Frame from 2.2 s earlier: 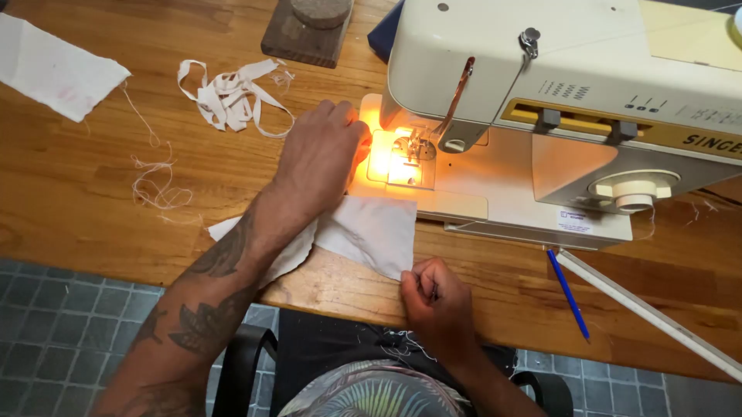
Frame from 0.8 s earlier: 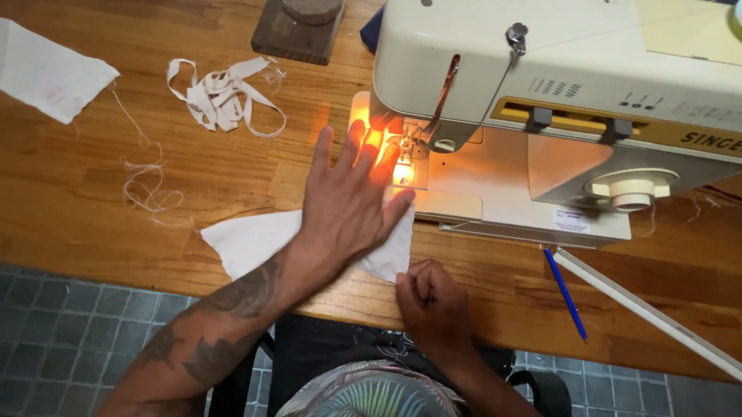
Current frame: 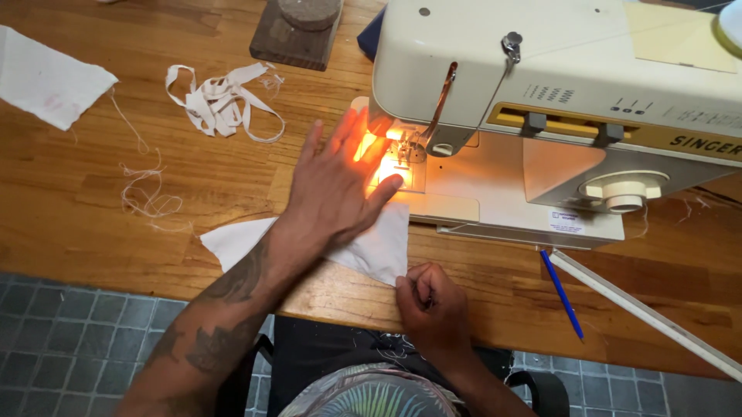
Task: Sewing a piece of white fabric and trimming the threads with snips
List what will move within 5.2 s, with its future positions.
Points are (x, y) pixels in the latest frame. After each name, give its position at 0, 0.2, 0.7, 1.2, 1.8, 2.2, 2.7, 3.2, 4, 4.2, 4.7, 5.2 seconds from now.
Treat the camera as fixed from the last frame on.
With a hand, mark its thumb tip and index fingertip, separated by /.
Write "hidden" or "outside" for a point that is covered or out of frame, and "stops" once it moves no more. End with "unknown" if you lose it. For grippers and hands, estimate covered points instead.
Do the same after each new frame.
white fabric piece: (348, 246) (351, 248) (343, 226) (342, 205) (307, 193) (301, 190) (295, 191) (296, 185) stops
blue thread snips: (422, 294) (425, 293) (437, 291) (405, 210) (552, 169) (526, 177) (411, 264) (392, 239) stops
left hand: (399, 179)/(393, 130) (386, 204)/(353, 182) (357, 172)/(344, 177) (343, 149)/(338, 134) (391, 198)/(399, 168) (387, 200)/(398, 167) (381, 200)/(392, 169) (383, 192)/(395, 163) stops
right hand: (403, 279)/(429, 301) (405, 281)/(431, 303) (414, 264)/(431, 292) (406, 209)/(405, 166) (569, 176)/(583, 140) (531, 187)/(537, 148) (424, 288)/(418, 278) (471, 181)/(468, 182) (452, 173)/(443, 176) (446, 172)/(436, 178) (385, 218)/(402, 178) (383, 220)/(404, 179)

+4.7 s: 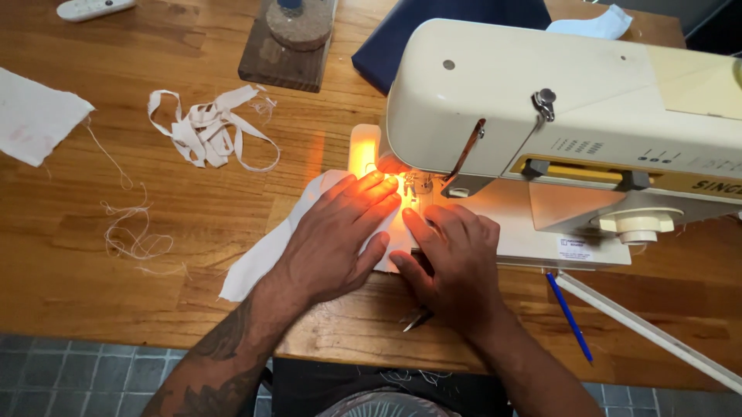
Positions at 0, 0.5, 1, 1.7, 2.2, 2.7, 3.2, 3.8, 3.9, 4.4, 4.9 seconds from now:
white fabric piece: (299, 226) (295, 226) (300, 222) (344, 214) (349, 207) (344, 207) (335, 206) (322, 223) (322, 223) (325, 216) (325, 216)
left hand: (388, 234)/(401, 200) (389, 233)/(401, 199) (391, 230)/(402, 195) (399, 229)/(400, 180) (403, 222)/(397, 176) (404, 217)/(391, 172) (406, 211)/(383, 175) (405, 194)/(385, 164) (405, 192)/(383, 162) (381, 132)/(402, 110) (382, 56)/(459, 92)
right hand: (391, 256)/(407, 213) (389, 258)/(408, 213) (390, 258)/(412, 209) (386, 262)/(410, 220) (387, 269)/(410, 222) (384, 265)/(410, 217) (386, 264)/(411, 220) (394, 260)/(421, 230) (394, 259)/(422, 231) (398, 255)/(421, 230) (403, 278)/(405, 268)

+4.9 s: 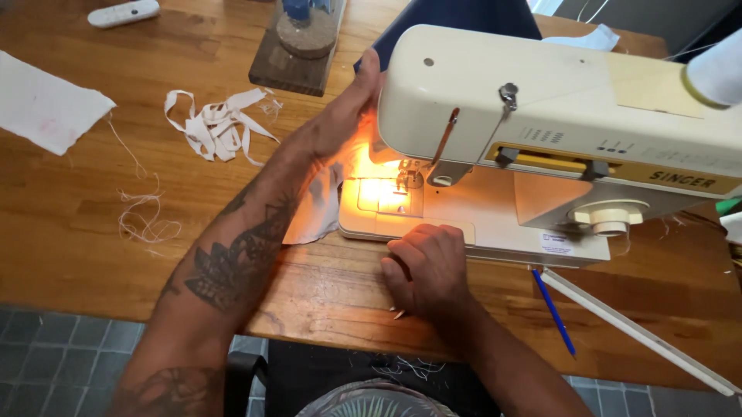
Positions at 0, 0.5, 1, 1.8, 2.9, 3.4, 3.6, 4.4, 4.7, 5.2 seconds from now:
white fabric piece: (322, 199) (328, 208) (309, 238) (274, 290) (287, 307) (297, 313) (331, 316) outside outside (394, 414)
blue thread snips: (399, 312) (399, 312) (399, 312) (392, 278) (364, 240) (412, 279) (394, 282) (460, 359) (486, 370) (525, 320)
left hand: (369, 52)/(441, 89) (366, 139)/(381, 124) (349, 161)/(336, 161) (286, 218)/(298, 194) (350, 226)/(372, 214) (346, 227)/(357, 173) (367, 233)/(373, 187) (342, 337)/(334, 285) (325, 373)/(393, 284) (418, 361)/(421, 349)
right hand: (389, 258)/(392, 251) (461, 201)/(465, 186) (518, 198)/(518, 184) (406, 281)/(395, 266) (362, 250)/(371, 227) (393, 265)/(387, 264) (340, 300)/(352, 263) (396, 363)/(407, 298) (423, 346)/(426, 329) (483, 286)/(478, 284)

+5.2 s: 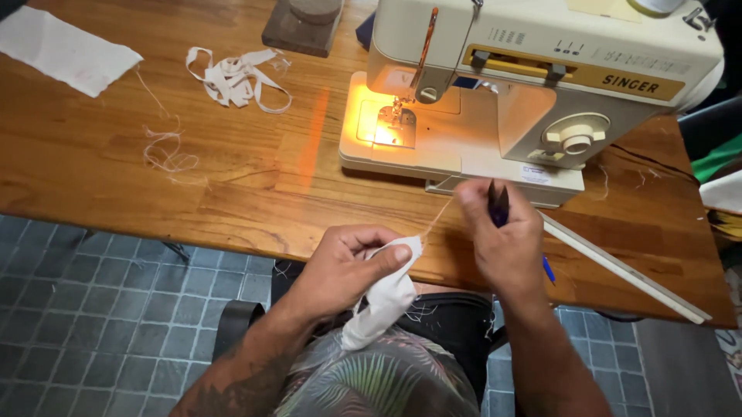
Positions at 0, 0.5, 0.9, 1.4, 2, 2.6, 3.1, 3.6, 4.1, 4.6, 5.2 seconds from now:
white fabric piece: (385, 295) (390, 298) (392, 301) (390, 304) (395, 307) (393, 308) (393, 306) (377, 268) (367, 240) (387, 235) (377, 223)
blue thread snips: (497, 205) (446, 282) (446, 277) (449, 277) (457, 281) (437, 279) (434, 265) (467, 271) (494, 275) (507, 234) (494, 261)
left hand: (407, 254)/(410, 249) (412, 263)/(413, 254) (414, 266)/(416, 265) (414, 270)/(416, 267) (418, 276)/(420, 269) (418, 276)/(421, 273) (419, 270)/(422, 266) (377, 215)/(379, 212) (280, 177)/(282, 173) (291, 186)/(292, 188) (329, 231)/(333, 194)
right hand: (464, 188)/(460, 190) (431, 285)/(430, 259) (433, 285)/(432, 264) (436, 285)/(440, 260) (445, 284)/(442, 264) (437, 291)/(430, 275) (438, 272)/(431, 264) (403, 295)/(407, 288) (463, 283)/(464, 269) (488, 221)/(493, 222) (348, 262)/(330, 233)

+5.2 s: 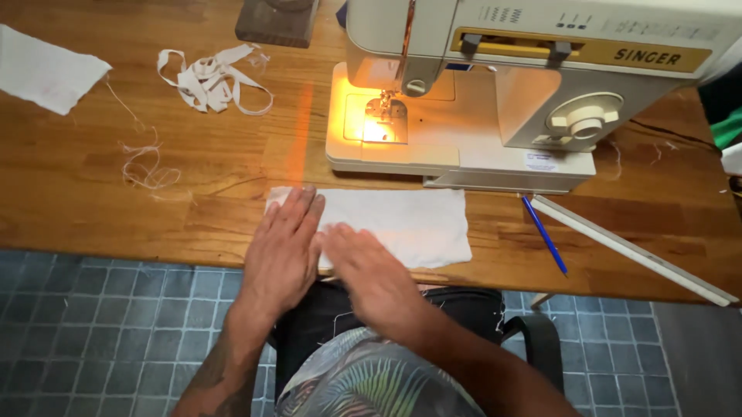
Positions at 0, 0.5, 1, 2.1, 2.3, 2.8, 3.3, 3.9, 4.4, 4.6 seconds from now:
white fabric piece: (371, 226) (364, 228) (349, 226) (320, 251) (327, 250) (351, 272) (377, 278) (398, 283) (426, 288) (432, 286)
blue thread snips: (499, 257) (487, 284) (459, 299) (444, 303) (456, 297) (496, 284) (484, 279) (483, 278) (486, 278) (491, 276)
left hand: (321, 238)/(322, 199) (325, 245)/(336, 212) (410, 285)/(423, 242) (388, 242)/(373, 209) (422, 238)/(409, 220) (440, 258)/(435, 227) (450, 264)/(439, 220) (453, 272)/(440, 225) (455, 274)/(440, 229) (448, 264)/(438, 241)
right hand: (343, 271)/(321, 242) (494, 289)/(473, 275) (453, 293)/(451, 290) (455, 305)/(421, 277) (441, 292)/(437, 267) (479, 282)/(466, 255) (471, 279)/(465, 262) (469, 276)/(462, 261) (469, 274)/(464, 267) (475, 271)/(468, 264)

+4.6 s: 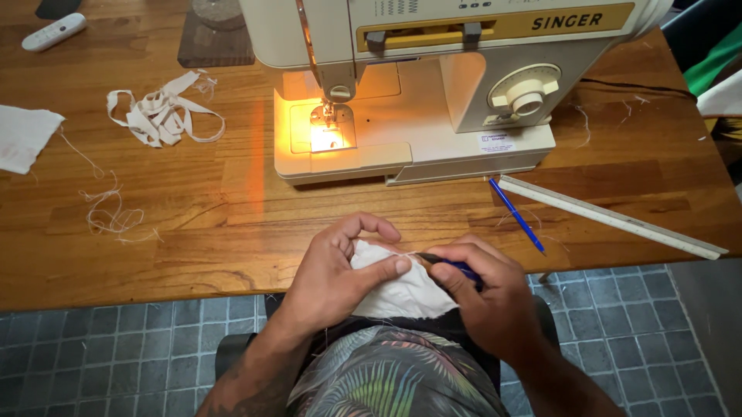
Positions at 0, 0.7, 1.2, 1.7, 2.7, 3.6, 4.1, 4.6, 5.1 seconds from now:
white fabric piece: (394, 287) (404, 279) (401, 283) (403, 290) (409, 292) (408, 292) (411, 286) stops
blue thread snips: (452, 269) (471, 260) (457, 272) (451, 273) (460, 273) (449, 273) stops
left hand: (407, 263)/(395, 241) (401, 259)/(408, 260) (405, 270)/(408, 265) (412, 274)/(408, 262) (412, 273)/(408, 264) (415, 276)/(413, 262) (410, 269)/(402, 258) (405, 262)/(401, 261) (408, 263)/(401, 259)
right hand: (435, 266)/(430, 259) (453, 266)/(447, 239) (446, 278)/(442, 262) (436, 277)/(435, 265) (442, 275)/(440, 268) (436, 277)/(437, 263) (436, 269)/(436, 262) (445, 271)/(444, 254) (441, 275)/(443, 260)

